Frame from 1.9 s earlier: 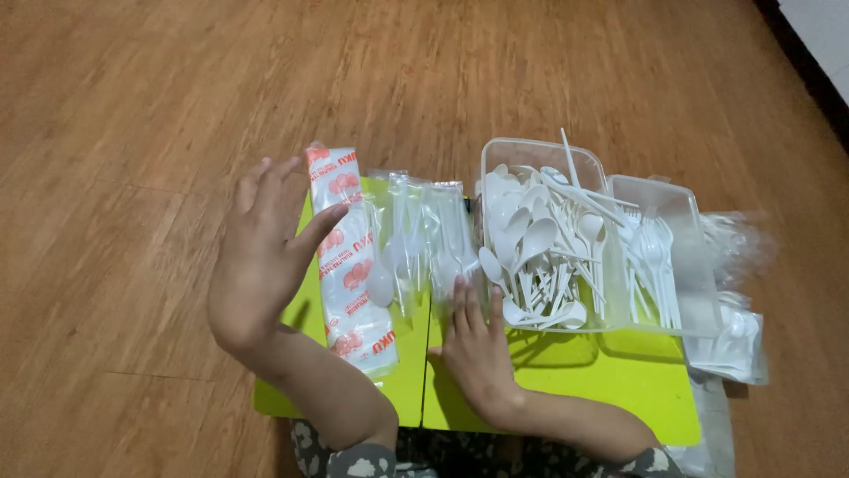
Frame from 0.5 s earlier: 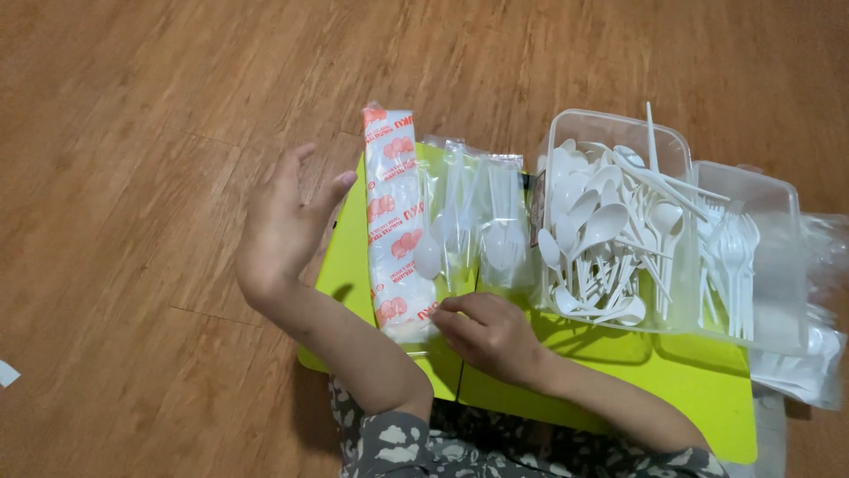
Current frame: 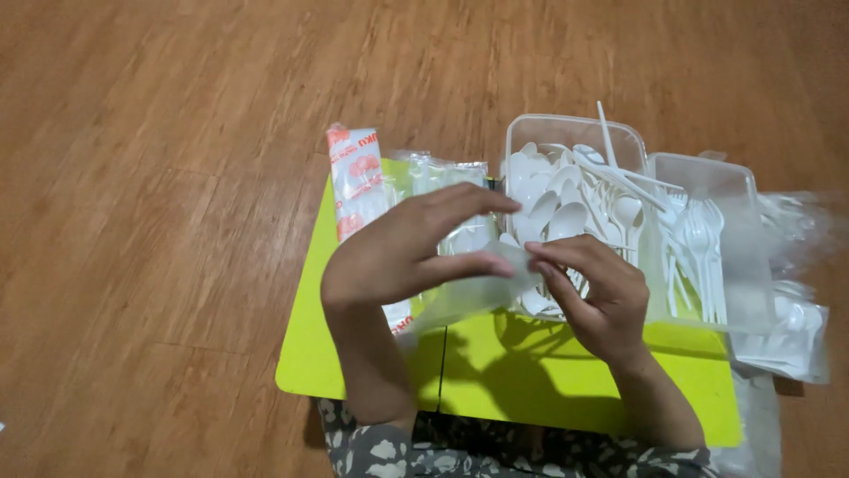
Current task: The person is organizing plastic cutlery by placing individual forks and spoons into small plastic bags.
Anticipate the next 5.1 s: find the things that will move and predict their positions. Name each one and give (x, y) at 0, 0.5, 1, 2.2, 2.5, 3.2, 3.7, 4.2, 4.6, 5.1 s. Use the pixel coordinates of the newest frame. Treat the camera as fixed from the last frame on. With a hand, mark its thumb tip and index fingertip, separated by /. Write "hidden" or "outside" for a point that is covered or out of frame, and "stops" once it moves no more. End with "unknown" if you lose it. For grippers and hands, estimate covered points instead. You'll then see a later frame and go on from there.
small clear plastic bag: (471, 295) (592, 289) (579, 299) (564, 290) (565, 292) (545, 272) (537, 272) (586, 269) (579, 277) (606, 355)
white plastic fork: hidden hidden (649, 242) (778, 262) (746, 264) (556, 267) (552, 265) (592, 263) (594, 284) (601, 363)
white plastic spoon: hidden hidden hidden hidden hidden (602, 182) (619, 184) (570, 190) (559, 200) (598, 251)
left hand: (505, 271)/(515, 205) (604, 276)/(616, 248) (575, 290)/(611, 267) (584, 284)/(610, 249) (586, 284)/(608, 249) (575, 243)/(599, 199) (561, 237)/(581, 197) (566, 242)/(573, 222) (599, 246)/(610, 235) (628, 310)/(646, 299)
right hand: (537, 265)/(532, 249) (749, 186)/(766, 168) (655, 245)/(657, 224) outside (838, 267)/outside (622, 216)/(638, 204) (666, 209)/(678, 208) (646, 243)/(637, 228) (590, 287)/(583, 261) (603, 241)/(602, 223)

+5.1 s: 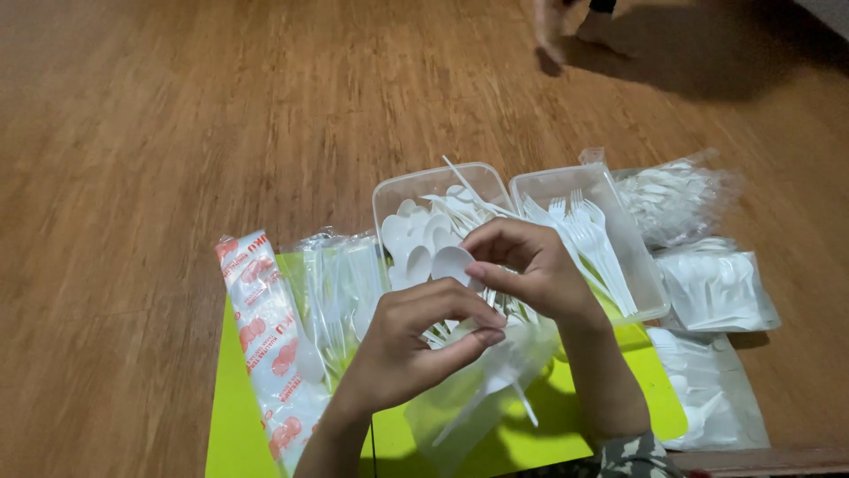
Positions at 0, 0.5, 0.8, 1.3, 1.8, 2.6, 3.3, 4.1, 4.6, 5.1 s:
small clear plastic bag: (478, 392) (460, 342) (461, 342) (457, 353) (463, 343) (452, 296) (349, 327) (307, 318) (345, 314) (327, 316)
white plastic fork: (475, 401) (456, 348) (459, 348) (461, 355) (463, 345) (402, 334) (355, 325) (317, 323) (349, 318) (334, 322)
white plastic spoon: (471, 285) (664, 238) (674, 243) (645, 261) (501, 284) (421, 306) (356, 324) (321, 328) (351, 321) (337, 328)
left hand: (490, 340)/(496, 327) (478, 315)/(471, 304) (476, 318)/(472, 306) (485, 324)/(485, 306) (481, 310)/(482, 289) (483, 307)/(476, 283) (356, 360)/(355, 283) (281, 288)/(269, 254) (338, 270)/(338, 270) (274, 284)/(266, 260)
right hand: (472, 275)/(466, 259) (747, 226)/(740, 205) (757, 221)/(756, 223) (720, 222)/(744, 223) (529, 281)/(534, 257) (487, 337)/(475, 300) (385, 396)/(367, 330) (351, 377)/(350, 375) (342, 386)/(346, 388) (340, 426)/(333, 420)

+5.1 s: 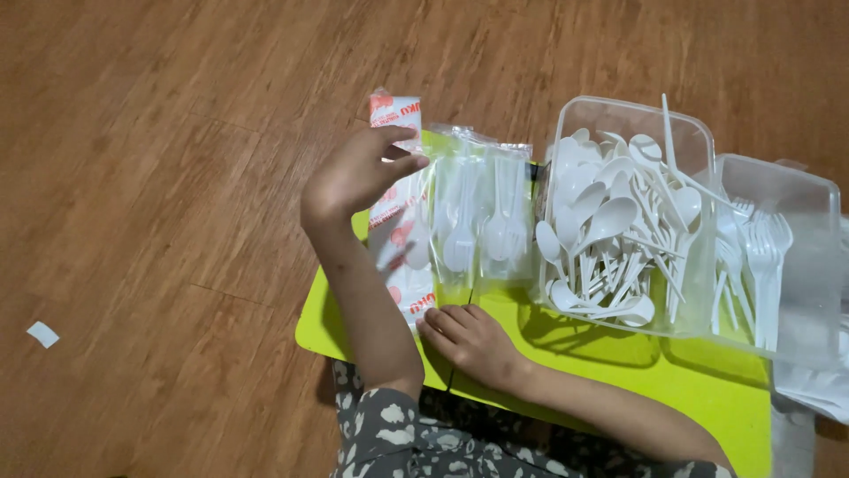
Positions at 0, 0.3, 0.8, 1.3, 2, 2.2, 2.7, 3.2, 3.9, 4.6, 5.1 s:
small clear plastic bag: hidden (415, 334) (528, 319) (660, 318) (658, 321) (656, 322) (670, 311) (643, 310) (655, 294) (638, 283) (638, 273)
white plastic fork: hidden hidden hidden hidden hidden (725, 267) (790, 246) outside outside (702, 256) (698, 251)
left hand: (416, 166)/(412, 138) (401, 176)/(394, 146) (545, 220)/(548, 189) (672, 297)/(688, 295) (674, 303)/(716, 268) (677, 304)/(701, 282) (691, 285)/(690, 277) (699, 294)/(689, 263) (699, 306)/(705, 269) (675, 267)/(701, 237) (676, 262)/(699, 227)
right hand: (424, 328)/(420, 320) (433, 317)/(426, 308) (604, 287)/(602, 258) (786, 281)/(803, 255) (746, 266)/(750, 258) (713, 271)/(736, 264) (789, 239)/(808, 245) outside outside (817, 244)/(805, 207) (684, 238)/(680, 214)

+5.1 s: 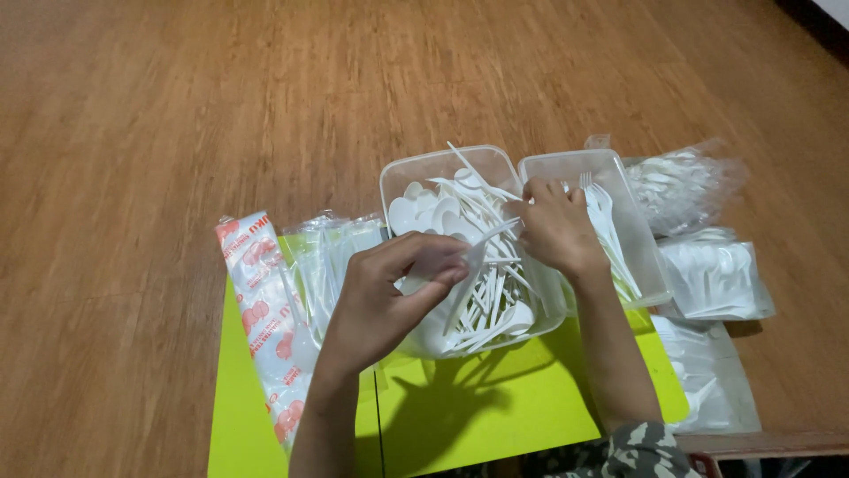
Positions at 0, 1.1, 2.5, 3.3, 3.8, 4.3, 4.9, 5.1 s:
small clear plastic bag: (438, 303) (445, 303) (446, 302) (430, 293) (255, 298) (306, 303) (287, 314) (287, 314)
white plastic fork: (471, 266) (469, 272) (462, 276) (347, 291) (256, 303) (309, 310) (294, 319) (294, 319)
white plastic spoon: hidden (538, 212) (493, 253) (387, 281) (311, 301) (341, 310) (334, 314) (334, 314)
left hand: (460, 281)/(462, 247) (457, 279)/(464, 253) (468, 289)/(479, 262) (453, 300)/(464, 264) (300, 343)/(263, 271) (184, 317)/(114, 273) (132, 346)/(85, 323) (135, 347)/(87, 327)
right hand: (527, 232)/(515, 215) (593, 161)/(600, 161) (539, 227)/(555, 220) (463, 341)/(441, 288) (390, 433)/(368, 325) (390, 414)/(385, 343) (359, 425)/(334, 411) (350, 425)/(332, 412)

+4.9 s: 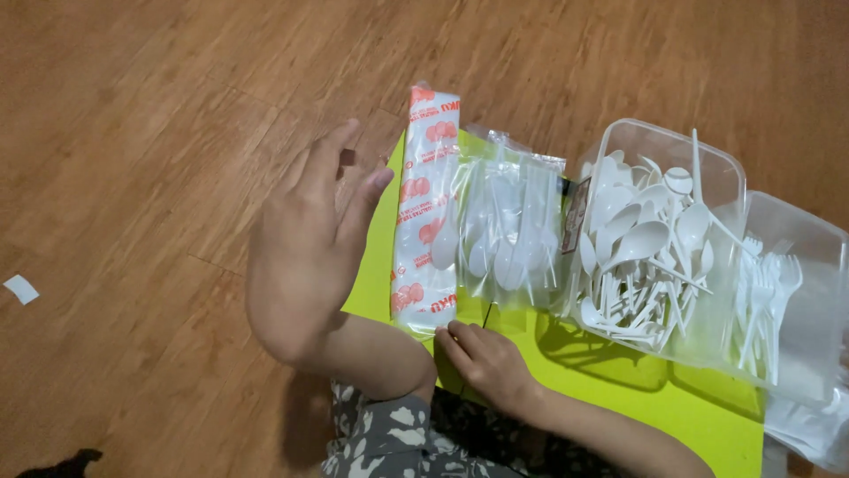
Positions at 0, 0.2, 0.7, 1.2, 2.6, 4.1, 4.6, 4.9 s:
small clear plastic bag: hidden (427, 323) (462, 315) (654, 311) (539, 359) (789, 311) (760, 302) (763, 284)
white plastic fork: hidden hidden hidden hidden (736, 287) outside (832, 289) outside
left hand: (383, 179)/(347, 129) (378, 179)/(337, 134) (414, 177)/(401, 124) (654, 287)/(679, 276) (574, 460)/(580, 438) (770, 253)/(840, 243) (796, 277)/(751, 277) (746, 304)/(721, 278)
right hand: (452, 350)/(441, 326) (451, 347)/(444, 328) (528, 317)/(526, 304) (717, 325)/(721, 308) (731, 292)/(743, 282) outside/(848, 269) (741, 304)/(776, 269) (786, 293)/(788, 289)

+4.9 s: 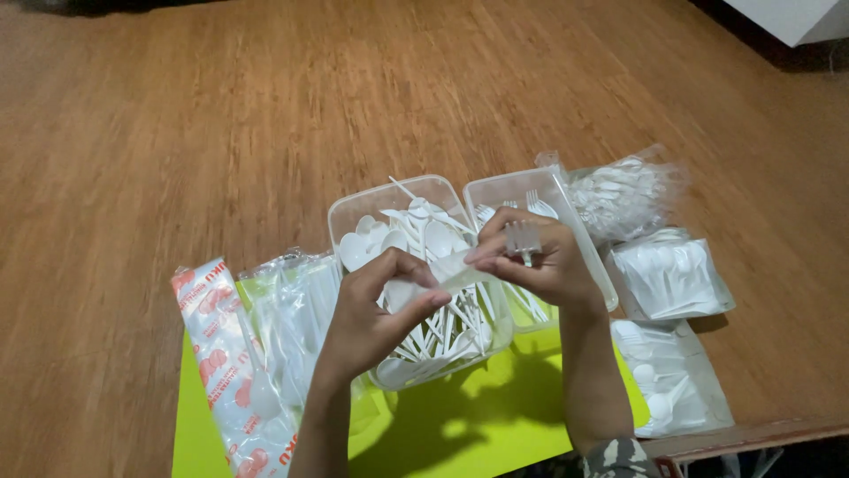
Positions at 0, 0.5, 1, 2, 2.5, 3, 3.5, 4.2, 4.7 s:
small clear plastic bag: (454, 275) (467, 249) (434, 298) (456, 331) (446, 332) (405, 319) (385, 329) (387, 337) (433, 355)
white plastic fork: (523, 242) (573, 212) (609, 223) (576, 290) (477, 310) (404, 323) (389, 329) (396, 337) (437, 355)
white plastic spoon: hidden hidden hidden hidden hidden hidden hidden (489, 255) (630, 234)
left hand: (446, 300)/(422, 292) (408, 284)/(409, 270) (433, 311)/(432, 291) (480, 334)/(484, 313) (458, 314)/(457, 290) (405, 297)/(400, 281) (383, 296)/(374, 282) (387, 297)/(378, 285) (441, 318)/(439, 300)
right hand: (476, 268)/(476, 264) (537, 234)/(527, 228) (697, 200)/(640, 196) (621, 288)/(607, 273) (476, 332)/(489, 278) (446, 287)/(450, 257) (446, 277)/(446, 274) (540, 263)/(531, 251) (594, 221)/(573, 213)

